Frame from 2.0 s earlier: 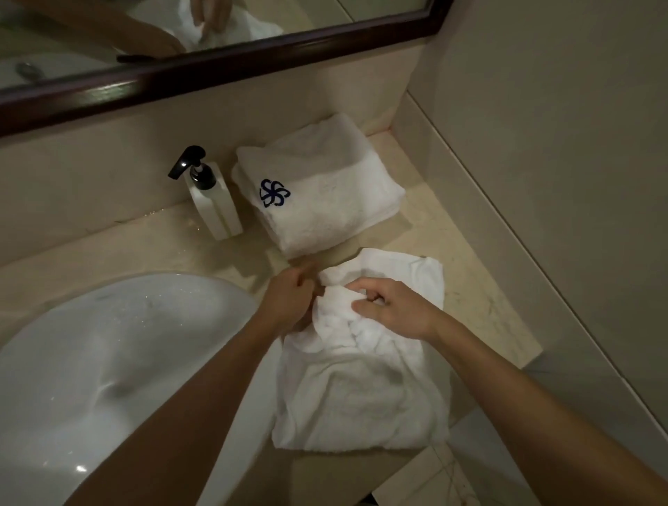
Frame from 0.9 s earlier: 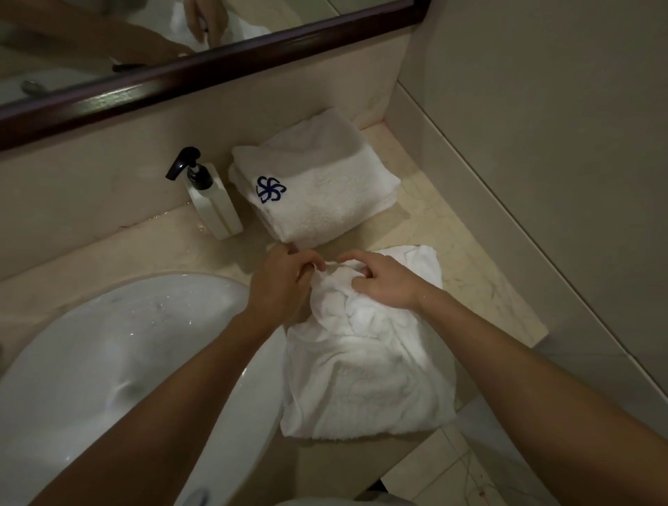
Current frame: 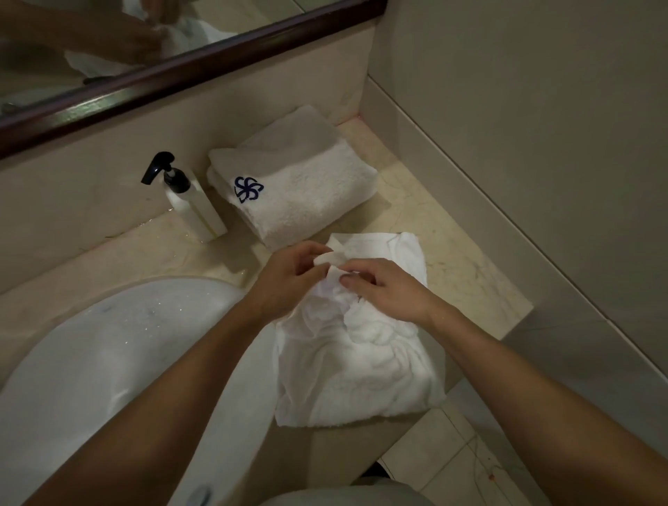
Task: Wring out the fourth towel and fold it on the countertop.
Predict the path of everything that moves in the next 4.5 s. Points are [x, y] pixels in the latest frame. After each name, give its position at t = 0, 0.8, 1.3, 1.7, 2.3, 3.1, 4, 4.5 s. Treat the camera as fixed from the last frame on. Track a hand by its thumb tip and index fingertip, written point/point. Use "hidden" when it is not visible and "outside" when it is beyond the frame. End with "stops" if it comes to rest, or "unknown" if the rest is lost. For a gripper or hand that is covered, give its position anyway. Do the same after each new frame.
white towel with red flower logo: [357, 339] [369, 333] [370, 332] [364, 334] [369, 339] [375, 331] [385, 342] [382, 342]
left hand: [328, 263]/[337, 253] [366, 236]/[360, 235] [357, 278]/[348, 280] [351, 280]/[343, 277] [407, 248]/[396, 243] [435, 242]/[442, 235] [456, 253]/[427, 267] [445, 253]/[441, 268]
right hand: [344, 275]/[332, 278] [437, 292]/[450, 286] [418, 273]/[424, 265] [397, 279]/[392, 272] [406, 259]/[427, 241] [428, 257]/[411, 245] [450, 274]/[447, 246] [436, 255]/[433, 240]

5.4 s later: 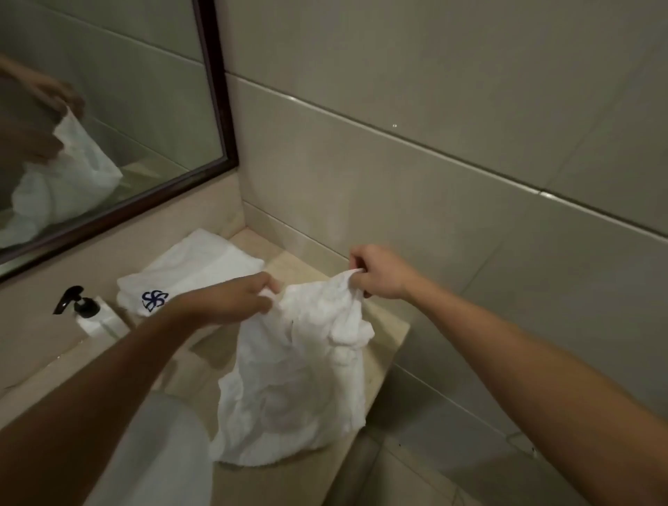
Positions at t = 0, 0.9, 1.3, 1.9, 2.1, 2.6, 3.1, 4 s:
white towel with red flower logo: [299, 370] [288, 298] [290, 310] [293, 294] [305, 321] [296, 301] [330, 299] [309, 294]
left hand: [271, 302]/[282, 292] [28, 175]/[30, 178] [5, 164]/[17, 176] outside/[31, 131] [52, 161]/[77, 183] [58, 110]/[20, 57] [312, 131]/[324, 114] [245, 245]/[245, 250]
right hand: [358, 278]/[355, 275] [505, 169]/[498, 174] [497, 169]/[489, 175] [523, 143]/[517, 148] [495, 210]/[486, 215] [485, 161]/[494, 158] [355, 135]/[350, 137] [293, 191]/[285, 186]

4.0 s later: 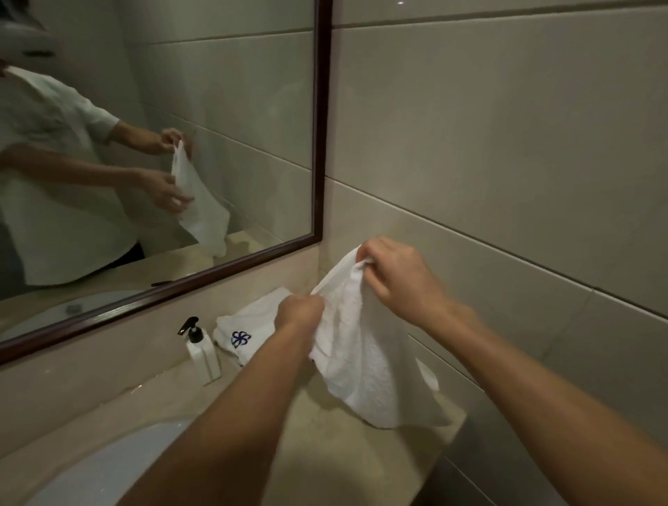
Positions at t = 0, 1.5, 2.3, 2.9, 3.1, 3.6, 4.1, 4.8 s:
white towel with red flower logo: [367, 349] [338, 343] [329, 344] [355, 460] [355, 445] [344, 444] [333, 429] [277, 314]
left hand: [323, 302]/[321, 307] [270, 294]/[273, 278] [292, 296]/[287, 286] [315, 473]/[319, 470] [303, 424]/[305, 418] [300, 409]/[273, 403] [311, 409]/[303, 406] [246, 306]/[228, 315]
right hand: [366, 266]/[361, 262] [379, 266]/[358, 247] [358, 268]/[355, 259] [396, 456]/[390, 440] [374, 413]/[373, 396] [358, 401]/[378, 382] [347, 408]/[357, 408] [283, 288]/[285, 286]

